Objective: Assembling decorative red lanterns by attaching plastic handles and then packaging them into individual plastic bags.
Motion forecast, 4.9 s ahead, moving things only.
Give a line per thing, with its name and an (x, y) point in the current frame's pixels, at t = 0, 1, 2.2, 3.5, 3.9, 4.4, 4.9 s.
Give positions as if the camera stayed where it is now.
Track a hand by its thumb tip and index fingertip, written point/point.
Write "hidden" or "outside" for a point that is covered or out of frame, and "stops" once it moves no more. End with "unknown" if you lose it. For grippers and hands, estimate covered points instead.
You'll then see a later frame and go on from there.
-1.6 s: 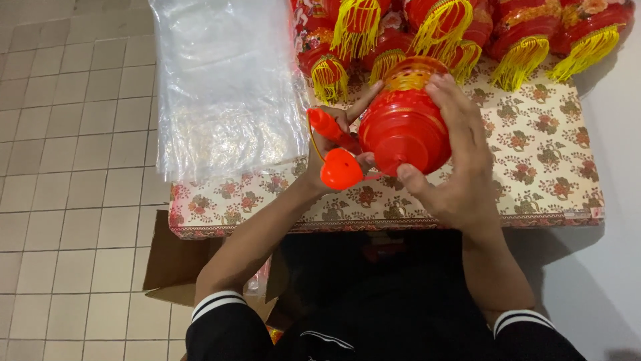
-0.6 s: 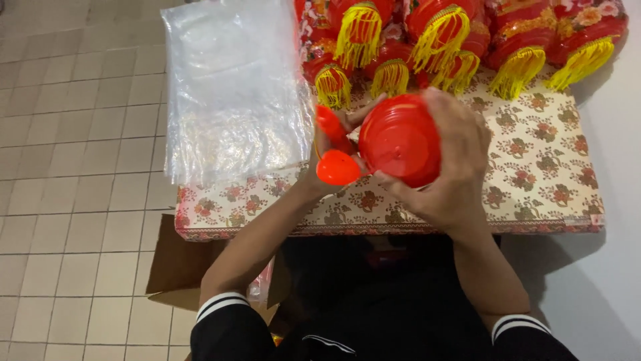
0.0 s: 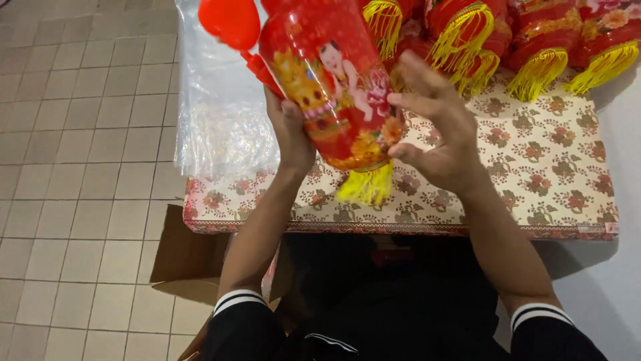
red lantern with yellow tassel: (330, 80) (239, 80) (268, 261) (309, 189) (319, 172) (311, 173) (317, 123)
orange plastic lantern handle: (262, 72) hidden (248, 213) (250, 167) (251, 162) (273, 186) (326, 182)
clear plastic bag: hidden hidden (249, 115) (249, 115) (250, 106) (249, 110) (263, 119)
left hand: (291, 110)/(286, 61) (236, 94)/(267, 72) (274, 256)/(258, 185) (260, 197)/(221, 165) (257, 159)/(251, 150) (256, 134)/(259, 131) (306, 171)/(317, 170)
right hand: (389, 149)/(394, 98) (363, 136)/(361, 121) (291, 137)/(295, 134) (323, 256)/(296, 249) (344, 241)/(324, 210) (334, 228)/(327, 197) (334, 173)/(343, 150)

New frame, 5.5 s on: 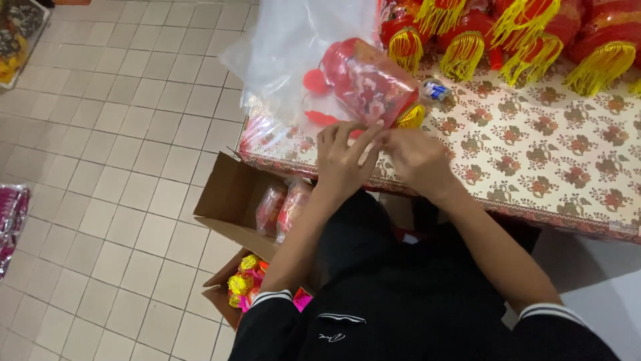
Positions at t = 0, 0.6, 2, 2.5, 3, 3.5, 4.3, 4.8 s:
red lantern with yellow tassel: (369, 82) (313, 82) (319, 90) (326, 96) (345, 105) (343, 112) (357, 120) (356, 125)
orange plastic lantern handle: (329, 121) (328, 120) (325, 126) (329, 125) (342, 134) (345, 133) (357, 143) (356, 149)
clear plastic bag: (325, 75) (338, 92) (358, 113) (356, 107) (391, 111) (381, 117) (391, 127) (380, 130)
left hand: (377, 139)/(381, 125) (405, 164)/(416, 167) (321, 139)/(323, 134) (315, 121)/(308, 118) (277, 119)/(270, 129) (254, 106)/(254, 112) (325, 106)/(321, 108) (336, 109)/(344, 105)
right hand: (387, 143)/(390, 142) (370, 123)/(370, 106) (395, 133)/(386, 135) (413, 146)/(426, 119) (489, 97)/(500, 106) (510, 101)/(503, 105) (486, 108)/(485, 108) (379, 143)/(367, 118)

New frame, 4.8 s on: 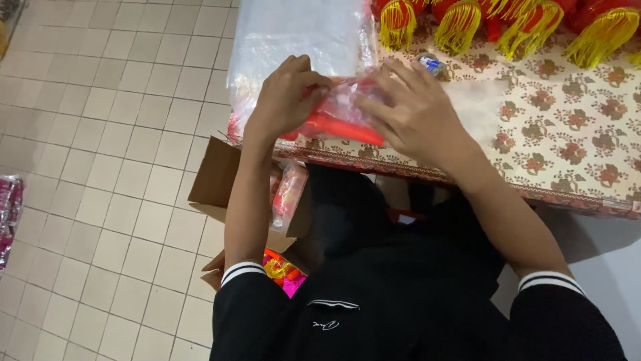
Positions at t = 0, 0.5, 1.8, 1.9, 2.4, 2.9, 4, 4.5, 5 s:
red lantern with yellow tassel: (346, 105) (360, 109) (392, 135) (379, 133) (333, 79) (364, 40) (352, 76) (369, 121) (369, 121)
orange plastic lantern handle: (346, 130) (351, 140) (428, 174) (424, 168) (366, 110) hidden hidden hidden hidden
clear plastic bag: (371, 110) (373, 111) (397, 144) (384, 137) (335, 92) (353, 44) (349, 79) (367, 124) (367, 124)
left hand: (325, 89)/(332, 84) (357, 97)/(345, 73) (375, 186)/(329, 79) (374, 186)/(340, 80) (329, 102)/(299, 32) (374, 66)/(355, 31) (366, 104)/(360, 85) (445, 133)/(430, 142) outside
right hand: (369, 124)/(356, 97) (393, 110)/(393, 99) (373, 56)/(353, 77) (356, 51)/(350, 70) (398, 13)/outside (381, 49)/(377, 16) (364, 100)/(367, 64) outside outside

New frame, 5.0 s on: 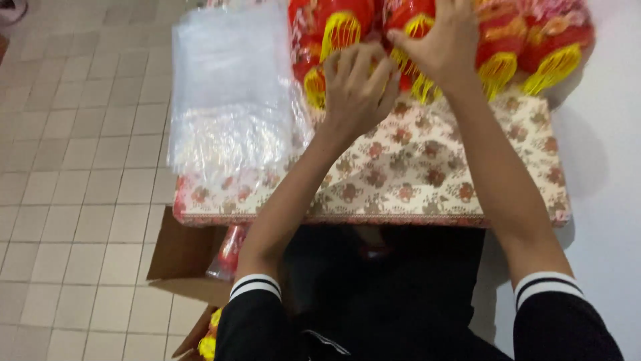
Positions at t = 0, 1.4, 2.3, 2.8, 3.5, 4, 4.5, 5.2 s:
red lantern with yellow tassel: (413, 22) (460, 120) stops
orange plastic lantern handle: hidden (348, 164) (358, 174) (351, 177) (352, 177) (352, 177) (354, 177) (330, 164)
orange handle cap: hidden (373, 159) (369, 166) (367, 170) (371, 176) (368, 174) (366, 166) (364, 156)
left hand: (395, 69)/(390, 65) (349, 171)/(347, 157) (351, 176)/(344, 171) (364, 191)/(349, 162) (357, 180)/(343, 174) (363, 193)/(352, 168) (364, 194)/(356, 167) (339, 170)/(333, 157)
right hand: (385, 31)/outside (518, 94)/(496, 88) (364, 178)/(366, 164) (364, 177)/(365, 162) (363, 179)/(370, 170) (366, 177)/(370, 169) (368, 177)/(372, 174) (365, 157)/(368, 149)

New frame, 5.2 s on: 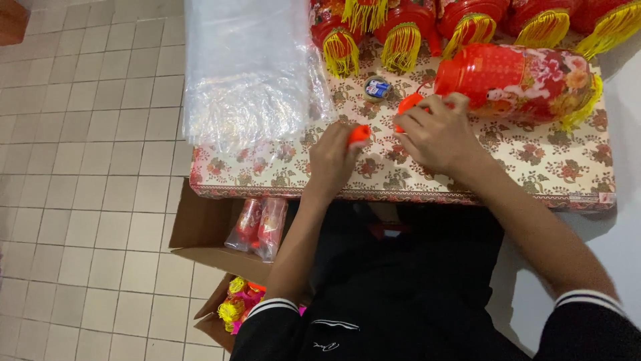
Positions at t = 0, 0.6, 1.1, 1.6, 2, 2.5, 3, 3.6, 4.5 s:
orange plastic lantern handle: (358, 135) (347, 128) (349, 125) (357, 127) (358, 125) (357, 123) (368, 128) (375, 137) (361, 130)
orange handle cap: (400, 127) (395, 149) (395, 149) (395, 149) (395, 149) (395, 149) (400, 119) (393, 130) (389, 123)
blue and white batteries: (378, 88) (375, 88) (384, 93) (372, 121) (383, 106) (367, 116) (378, 122) hidden hidden
left hand: (368, 142)/(361, 128) (354, 134)/(353, 116) (354, 133)/(352, 113) (359, 134)/(359, 116) (361, 132)/(361, 113) (362, 133)/(361, 113) (367, 140)/(368, 120) (367, 145)/(374, 127) (358, 134)/(350, 124)
right hand: (397, 130)/(402, 122) (389, 100)/(385, 92) (397, 90)/(390, 78) (375, 126)/(364, 119) (393, 102)/(394, 84) (387, 118)/(376, 104) (396, 133)/(402, 112) (391, 144)/(386, 130) (384, 136)/(385, 120)

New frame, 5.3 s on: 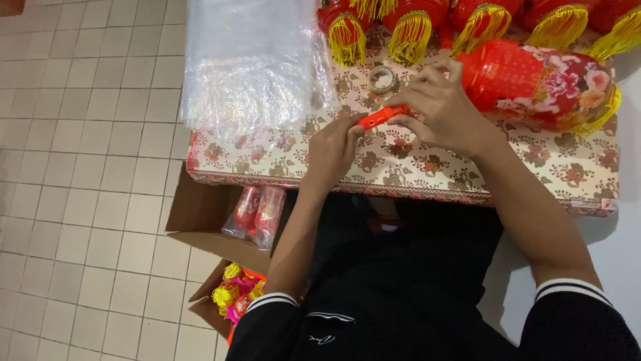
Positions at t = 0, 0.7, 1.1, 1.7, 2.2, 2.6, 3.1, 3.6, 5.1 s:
red lantern with yellow tassel: (539, 85) (539, 85) (539, 85) (539, 85) (539, 85) (497, 64) (449, 104) stops
orange plastic lantern handle: (373, 120) (364, 121) (374, 120) (371, 125) (360, 111) (350, 116) (336, 118) (330, 112) (330, 111)
orange handle cap: (397, 110) (397, 112) (397, 112) (396, 118) (380, 99) (362, 96) (341, 91) (333, 96) (334, 96)
left hand: (361, 128)/(364, 115) (368, 128)/(359, 116) (367, 128)/(364, 117) (369, 133)/(365, 125) (356, 123)/(351, 113) (367, 130)/(350, 105) (332, 121)/(343, 101) (329, 121)/(341, 112) (327, 120)/(334, 98)
right hand: (388, 124)/(388, 104) (389, 121)/(395, 109) (388, 122)/(393, 109) (388, 129)/(391, 118) (416, 127)/(427, 54) (453, 117)/(496, 26) (478, 71)/(434, 72) (484, 68)/(430, 49) (484, 71)/(438, 37)

